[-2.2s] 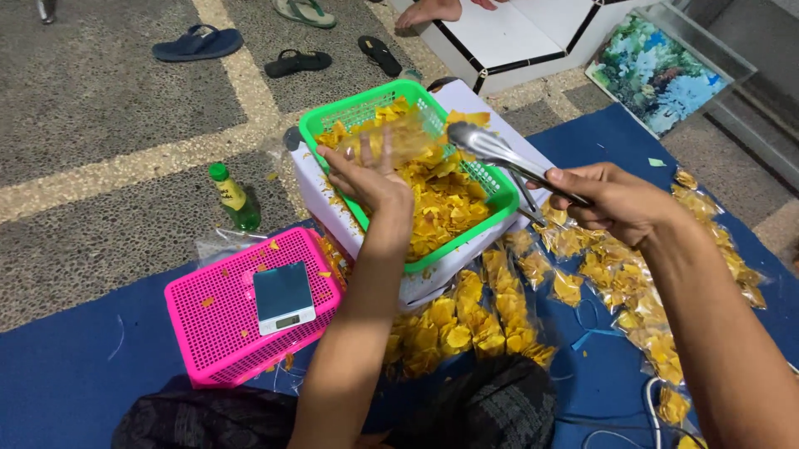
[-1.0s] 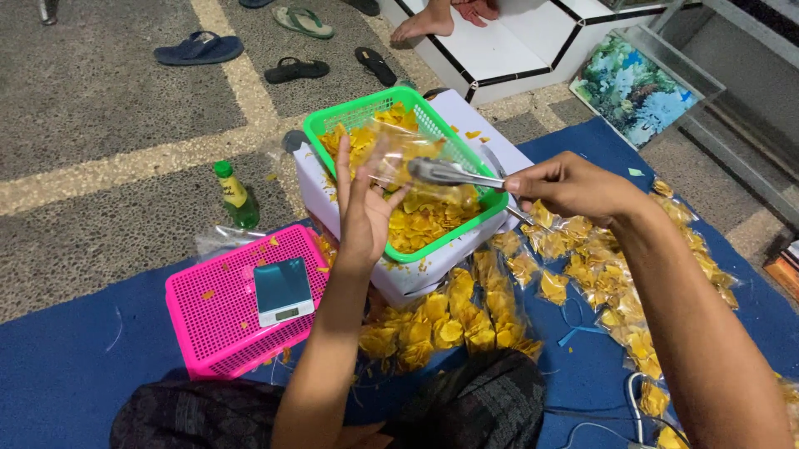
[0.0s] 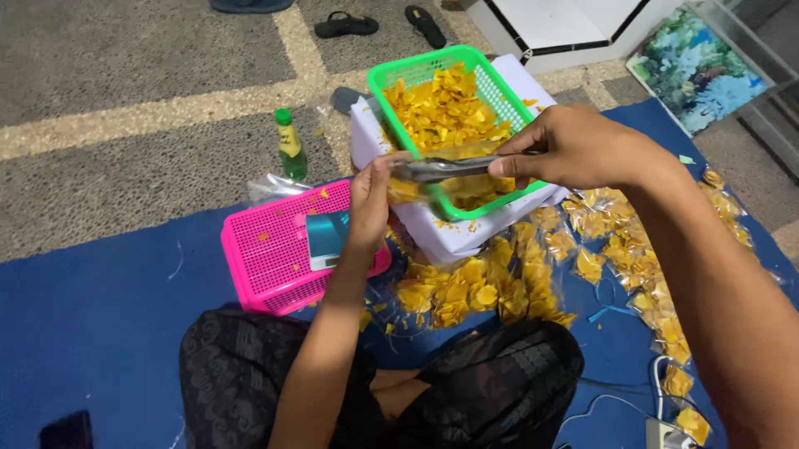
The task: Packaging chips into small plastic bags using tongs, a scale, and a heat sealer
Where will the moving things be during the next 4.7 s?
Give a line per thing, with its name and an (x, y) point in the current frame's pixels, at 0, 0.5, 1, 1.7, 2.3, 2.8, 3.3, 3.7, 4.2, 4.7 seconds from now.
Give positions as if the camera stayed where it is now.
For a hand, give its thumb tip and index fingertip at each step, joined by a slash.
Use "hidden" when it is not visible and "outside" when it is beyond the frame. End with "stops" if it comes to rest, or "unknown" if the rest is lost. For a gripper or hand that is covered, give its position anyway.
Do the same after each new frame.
metal tongs: (462, 167) (507, 154) (488, 132) (481, 116) (485, 122) (528, 98) (538, 130) (539, 134) (528, 136) (546, 101)
small clear plastic bag of chips: (437, 177) (352, 222) (310, 255) (299, 254) (325, 247) (404, 163) (437, 152) (441, 151) (439, 147) (451, 137)
left hand: (377, 158)/(409, 153) (314, 216)/(335, 204) (260, 247)/(304, 247) (257, 253)/(292, 232) (287, 252)/(304, 243) (375, 170)/(363, 158) (405, 164)/(395, 152) (407, 164)/(398, 153) (415, 170)/(401, 154) (429, 152)/(422, 136)
right hand: (502, 173)/(495, 171) (532, 164)/(546, 133) (483, 144)/(508, 128) (487, 123)/(500, 113) (497, 132)/(501, 139) (559, 125)/(551, 149) (581, 156)/(567, 161) (584, 159)/(571, 160) (575, 156)/(568, 175) (597, 122)/(586, 131)

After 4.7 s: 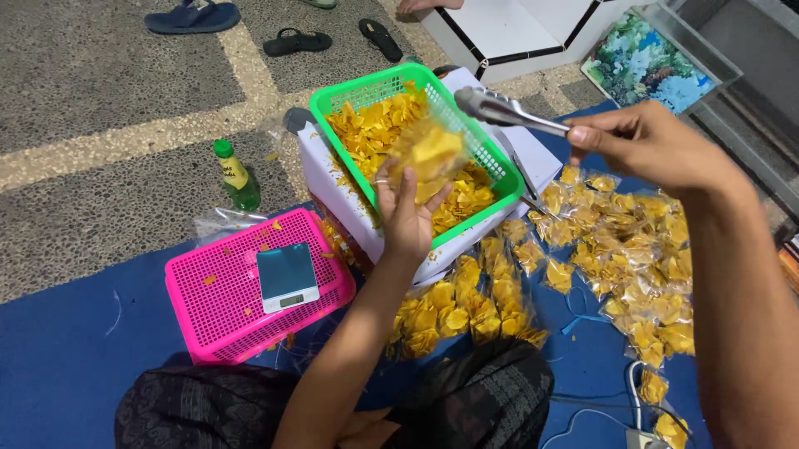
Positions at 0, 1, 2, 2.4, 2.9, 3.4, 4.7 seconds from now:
metal tongs: (522, 118) (462, 151) (465, 141) (486, 151) (526, 112) (530, 120) (503, 125)
small clear plastic bag of chips: (427, 158) (278, 263) (278, 258) (327, 217) (396, 145) (406, 138) (412, 135)
left hand: (406, 176)/(397, 159) (260, 275)/(268, 260) (268, 269)/(264, 251) (311, 220)/(312, 211) (365, 158)/(365, 148) (363, 153)/(376, 141) (369, 138)/(377, 124)
right hand: (575, 139)/(564, 147) (471, 169)/(482, 147) (490, 156)/(489, 171) (515, 169)/(513, 190) (566, 132)/(559, 158) (569, 136)/(563, 164) (545, 139)/(544, 161)

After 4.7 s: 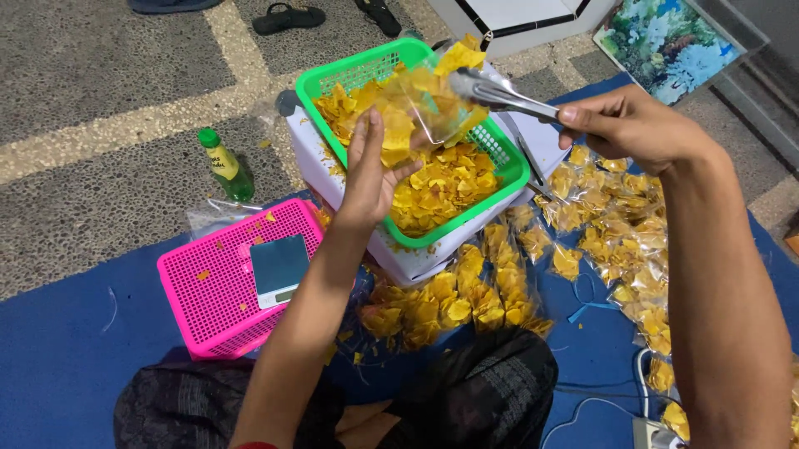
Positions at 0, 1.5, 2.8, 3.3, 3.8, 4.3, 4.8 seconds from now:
metal tongs: (517, 102) (471, 175) (462, 185) (462, 185) (462, 185) (445, 166) (468, 207)
small clear plastic bag of chips: (418, 116) (347, 204) (345, 246) (330, 256) (333, 273) (327, 273) (325, 288)
left hand: (373, 121)/(381, 105) (318, 224)/(338, 205) (320, 261)/(317, 242) (295, 258)/(300, 244) (293, 272)/(312, 232) (293, 287)/(306, 259) (293, 304)/(302, 289)
right hand: (563, 116)/(561, 141) (475, 199)/(505, 170) (378, 290)/(378, 282) (390, 285)/(383, 276) (356, 311)/(359, 294) (429, 184)/(474, 178) (479, 232)/(491, 198)

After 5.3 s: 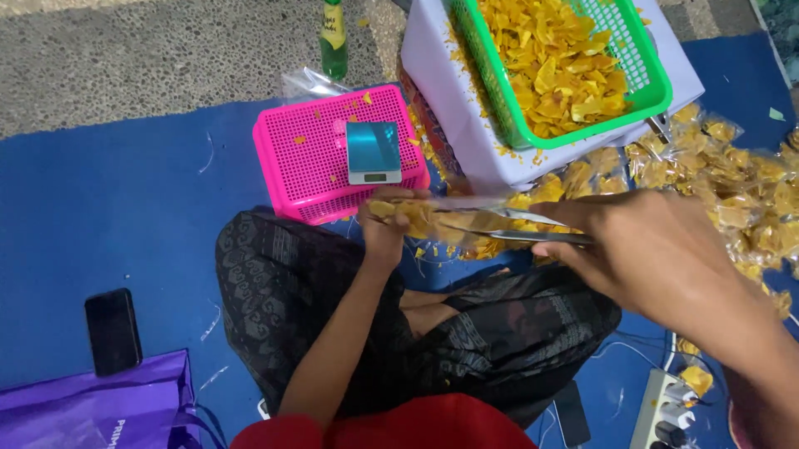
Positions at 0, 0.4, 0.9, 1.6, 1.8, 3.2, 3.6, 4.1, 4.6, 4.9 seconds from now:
metal tongs: (518, 226) (483, 237) (485, 229) (475, 237) (469, 236) (621, 104) (585, 39) (573, 14) (556, 27) (563, 38)
small clear plastic bag of chips: (427, 217) (421, 221) (413, 223) (415, 222) (414, 219) (369, 214) (360, 207) (359, 211) (360, 213) (357, 201)
left hand: (408, 220)/(411, 196) (407, 220)/(402, 200) (390, 210)/(392, 203) (404, 209)/(394, 203) (400, 211)/(390, 200) (340, 201)/(356, 190) (332, 203)/(351, 182) (332, 206)/(350, 191) (333, 209)/(349, 191) (329, 202)/(347, 173)
right hand: (561, 249)/(550, 212) (517, 258)/(509, 229) (516, 248)/(503, 223) (501, 259)/(494, 237) (495, 259)/(487, 233) (643, 134)/(663, 77) (604, 40)/(612, 33) (583, 32)/(589, 26) (572, 33)/(576, 31) (572, 59)/(574, 44)

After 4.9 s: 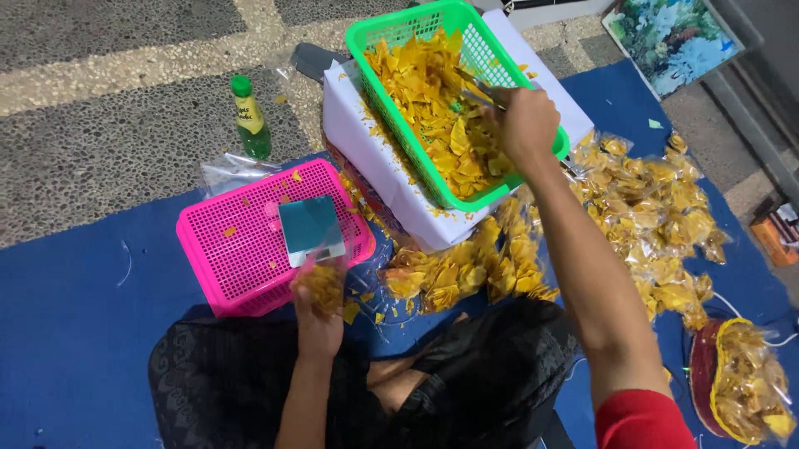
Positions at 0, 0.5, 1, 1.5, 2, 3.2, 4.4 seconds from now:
metal tongs: (481, 95) (531, 79) (614, 4) (581, 23) (595, 7) (559, 109) (474, 301)
small clear plastic bag of chips: (323, 279) (380, 157) (473, 67) (482, 74) (482, 59) (396, 201) (398, 308)
left hand: (294, 288)/(307, 252) (377, 159)/(346, 143) (474, 80)/(439, 67) (484, 92)/(456, 81) (481, 79)/(458, 87) (399, 234)/(373, 181) (404, 340)/(364, 304)
right hand: (492, 112)/(491, 99) (550, 109)/(546, 99) (634, 38)/(625, 26) (604, 55)/(598, 45) (616, 41)/(611, 30) (604, 152)/(616, 90) (527, 312)/(495, 273)

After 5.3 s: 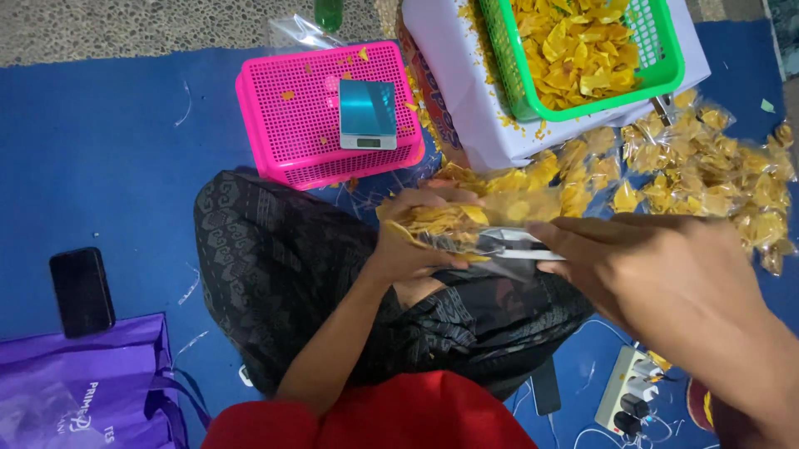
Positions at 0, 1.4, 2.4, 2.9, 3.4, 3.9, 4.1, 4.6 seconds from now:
metal tongs: (524, 244) (546, 221) (538, 232) (537, 229) (537, 244) (547, 243) (553, 246) (531, 245)
small clear plastic bag of chips: (462, 228) (442, 208) (448, 215) (448, 210) (455, 230) (446, 225) (448, 228) (441, 228)
left hand: (465, 267)/(439, 208) (439, 238)/(408, 191) (446, 241)/(417, 199) (449, 234)/(420, 193) (450, 266)/(434, 203) (453, 253)/(420, 213) (456, 253)/(426, 216) (447, 262)/(423, 195)
right hand: (572, 265)/(546, 222) (579, 249)/(575, 197) (583, 260)/(586, 213) (590, 263)/(590, 223) (581, 271)/(579, 233) (597, 278)/(597, 225) (607, 278)/(598, 236) (593, 285)/(584, 234)

